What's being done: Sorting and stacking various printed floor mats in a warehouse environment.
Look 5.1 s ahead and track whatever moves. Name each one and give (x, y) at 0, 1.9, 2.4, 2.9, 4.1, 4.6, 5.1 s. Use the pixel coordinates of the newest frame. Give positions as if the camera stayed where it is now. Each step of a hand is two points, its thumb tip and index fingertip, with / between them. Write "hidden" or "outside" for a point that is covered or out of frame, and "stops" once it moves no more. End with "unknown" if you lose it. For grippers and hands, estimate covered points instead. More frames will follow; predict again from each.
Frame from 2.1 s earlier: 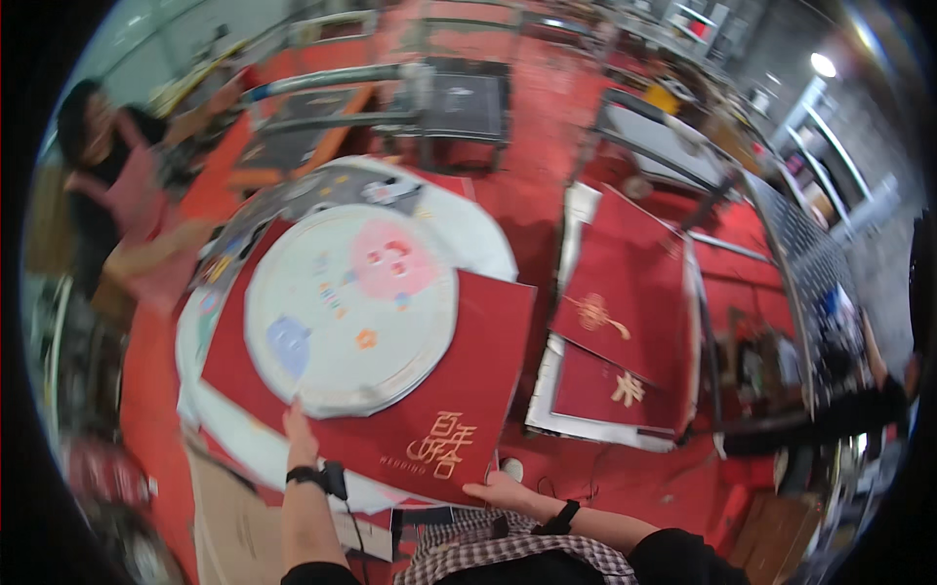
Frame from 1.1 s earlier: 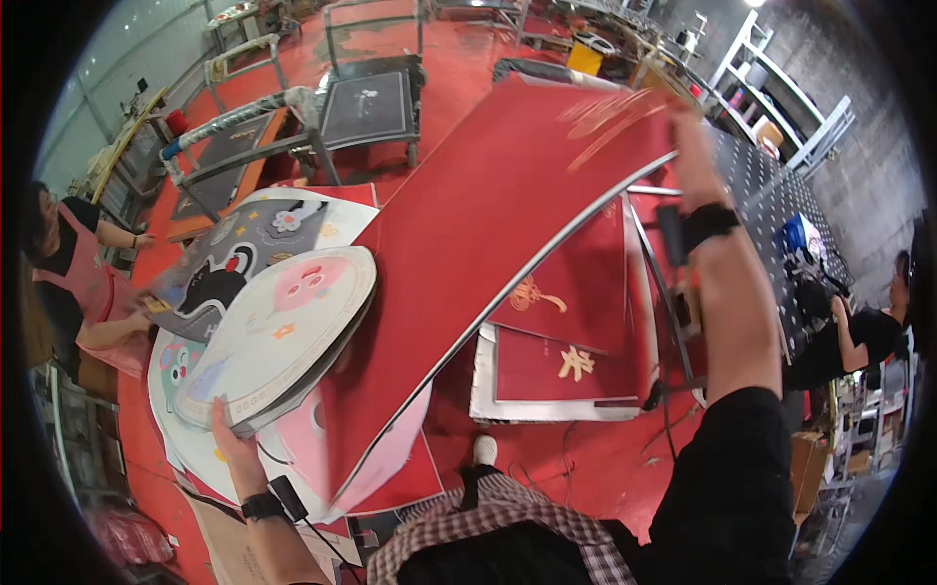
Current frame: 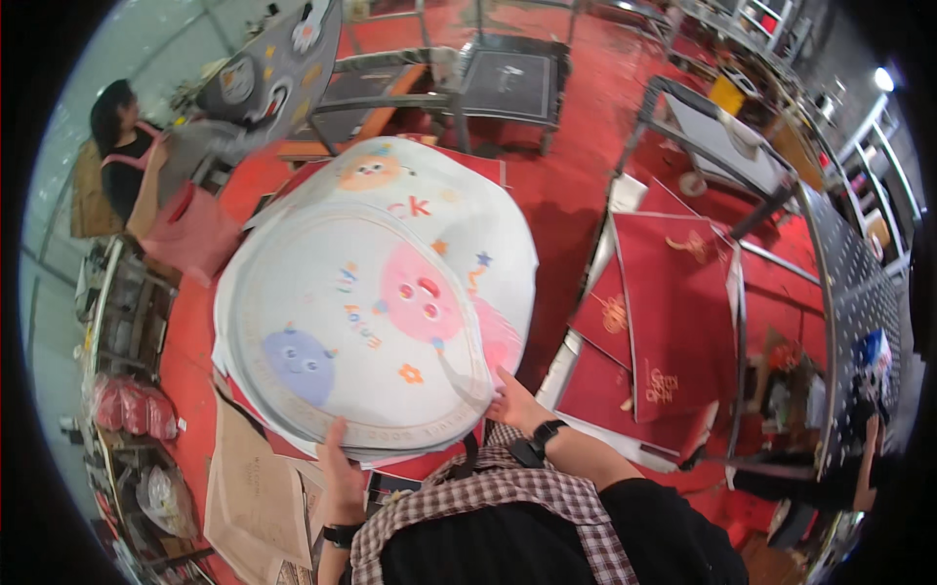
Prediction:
stack of small round cartoon mats: (359, 322) (707, 45) (696, 117) stops
large round white Luck cartoon mat: (432, 216) (432, 216) (432, 216) (370, 202) (428, 150) (480, 157) (773, 167)
left hand: (340, 423)/(338, 412) (533, 56)/(523, 46) (482, 175)/(466, 184) (531, 346)/(525, 361) (578, 183)/(559, 191) (609, 78)/(621, 89) (726, 35)/(733, 39)
right hand: (499, 368)/(491, 385) (722, 53)/(720, 54) (547, 59)/(542, 61) (427, 147)/(424, 146) (358, 29)/(338, 34) (473, 19)/(458, 22) outside

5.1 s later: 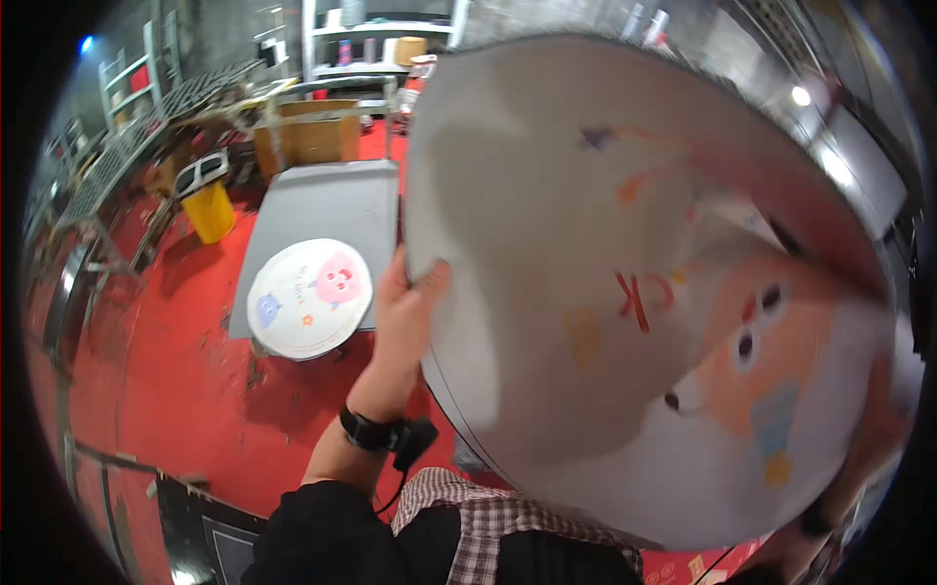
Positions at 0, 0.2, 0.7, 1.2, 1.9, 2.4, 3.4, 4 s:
large round white Luck cartoon mat: (644, 292) (414, 185) (278, 265) (248, 207) (318, 247) (318, 247) hidden hidden
left hand: (437, 272)/(438, 250) (222, 254)/(218, 239) (225, 339)/(220, 322) (214, 306)/(217, 297) (216, 334)/(220, 326) (370, 315)/(378, 296) (684, 492)/(698, 492) (694, 527)/(696, 528)
right hand: (864, 379)/(882, 341) outside (381, 268)/(392, 264) (338, 231)/(342, 228) (380, 251)/(386, 249) (460, 497)/(465, 496) outside outside

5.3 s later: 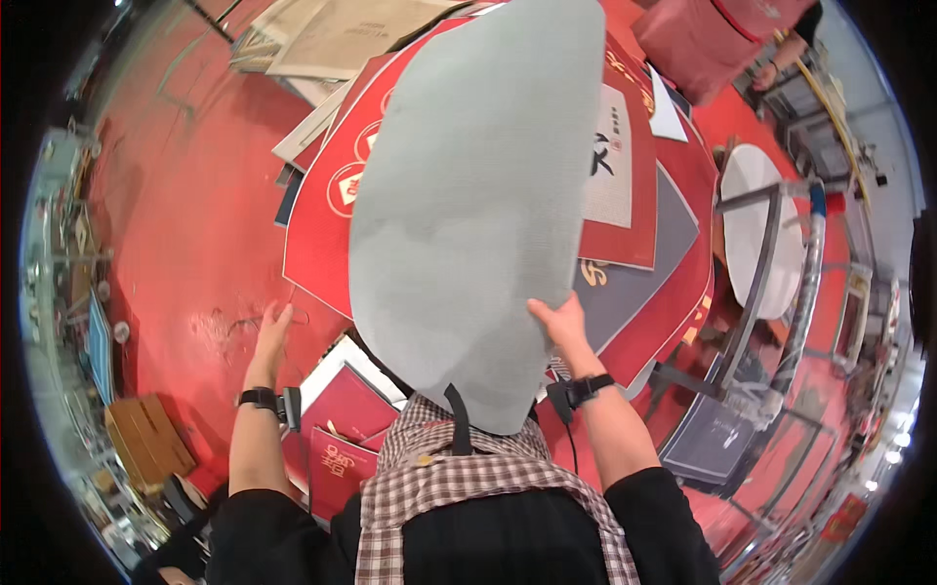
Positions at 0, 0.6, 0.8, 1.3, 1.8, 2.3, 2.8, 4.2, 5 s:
red lucky cat welcome mat: (461, 219) (508, 251) (490, 267) (283, 443) (301, 417) stops
red-bordered white calligraphy mat: (615, 168) (615, 168) (615, 168) (615, 168) (615, 168) (488, 146) (566, 301) (360, 508) (360, 508)
left hand: (286, 304)/(274, 297) (408, 385)/(407, 378) (422, 480)/(431, 481) outside (489, 540)/(476, 532) (476, 501)/(458, 487) (424, 383)/(439, 366) (396, 558)/(394, 546) (400, 559)/(389, 543)
right hand: (529, 302)/(547, 285) (650, 337)/(651, 313) (648, 379)/(648, 353) (470, 539)/(460, 520) (601, 283)/(599, 280) (605, 213)/(598, 217) (689, 446)/(675, 439) unknown

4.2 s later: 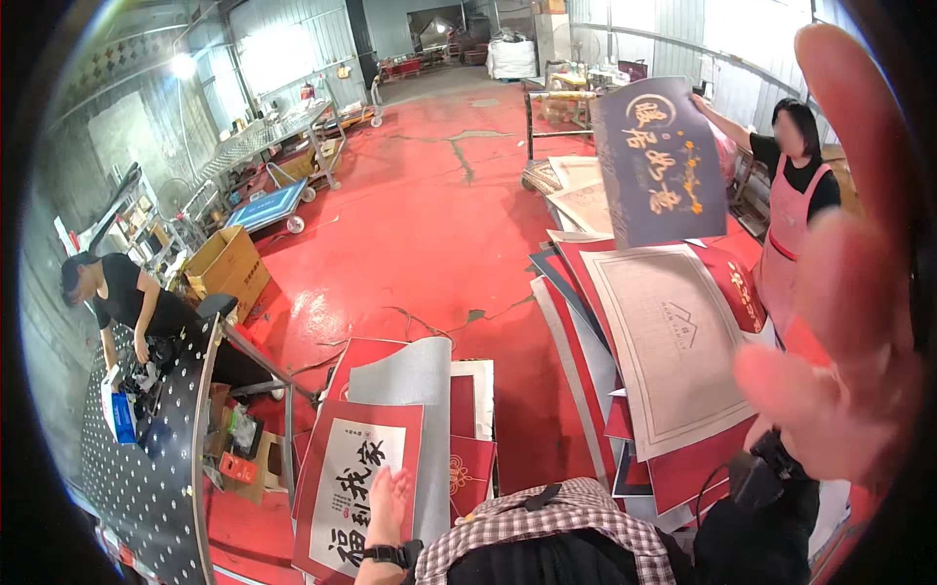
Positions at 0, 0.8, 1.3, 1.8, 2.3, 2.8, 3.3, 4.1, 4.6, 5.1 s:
curved white mat offcut: (767, 340) (767, 340) (767, 340) (767, 340) (684, 379) (664, 369) outside outside stops
large dark red mat with gold lettering: (732, 300) (732, 300) (732, 300) (732, 300) (732, 300) (732, 300) (732, 300) (707, 358) (715, 327) (677, 309)
left hand: (385, 476)/(394, 470) (451, 428)/(450, 420) (515, 402)/(511, 394) (576, 374)/(571, 373) (576, 314)/(576, 316) (601, 299)/(603, 303) (613, 346)/(614, 352) (568, 304)/(569, 307) (572, 257)/(566, 278) (606, 237)/(618, 240)

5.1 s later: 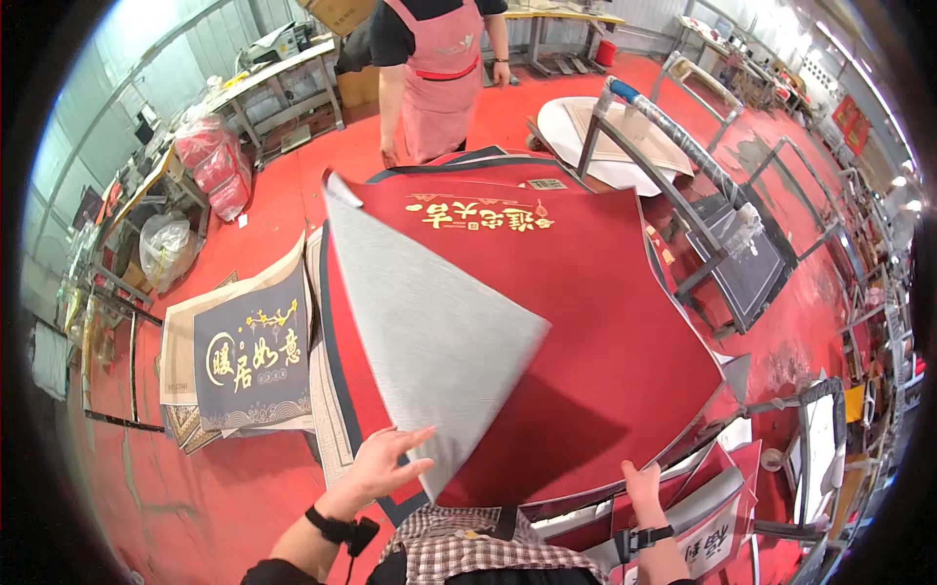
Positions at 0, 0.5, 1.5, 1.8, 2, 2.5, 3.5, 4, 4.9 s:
large dark red mat with gold lettering: (549, 329) (583, 367) (703, 572) (652, 535) stops
beige Warm Family mat: hidden hidden (432, 344) (432, 344) (432, 344) (432, 344) (423, 326) (473, 275) (391, 289)
red mat with two lucky cats: hidden hidden hidden hidden hidden hidden hidden (394, 367) (404, 396)
left hand: (410, 443)/(409, 418) (361, 353)/(359, 343) outside outside/(494, 567) (441, 557)/(443, 537) (338, 481)/(338, 474) (361, 497)/(372, 490) (342, 449)/(356, 447) (343, 456)/(347, 465)
right hand: (631, 463)/(634, 457) (587, 506)/(597, 494) unknown

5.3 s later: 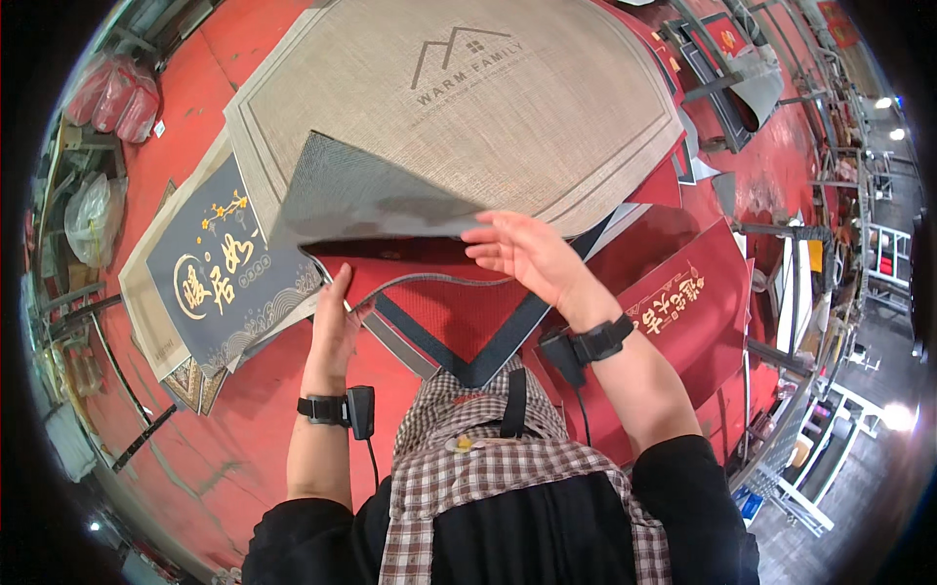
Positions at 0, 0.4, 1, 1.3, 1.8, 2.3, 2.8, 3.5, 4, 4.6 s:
beige Warm Family mat: (454, 117) (466, 134) (495, 146) (495, 146) (495, 146) (495, 146) (495, 146) (495, 146) hidden hidden
red mat with two lucky cats: (403, 271) (381, 304) (393, 238) (402, 202) (419, 138) (501, 151) (541, 187) (701, 307) (734, 406) (701, 394)
left hand: (345, 271)/(362, 274) (353, 286)/(363, 288) (410, 364)/(413, 347) (434, 371)/(442, 361) (455, 362)/(464, 349) (365, 308)/(383, 290) (291, 261)/(317, 247) (533, 336)/(534, 316) (653, 400)/(656, 388) (601, 422)/(598, 417)
right hand: (504, 226)/(489, 224) (501, 282)/(486, 283) (513, 282)/(494, 278) (536, 279)/(513, 273) (529, 277)/(518, 269) (638, 319)/(616, 303) (635, 369)/(628, 363) (757, 423)/(759, 411) (698, 511)/(700, 506) (666, 481)/(666, 480)

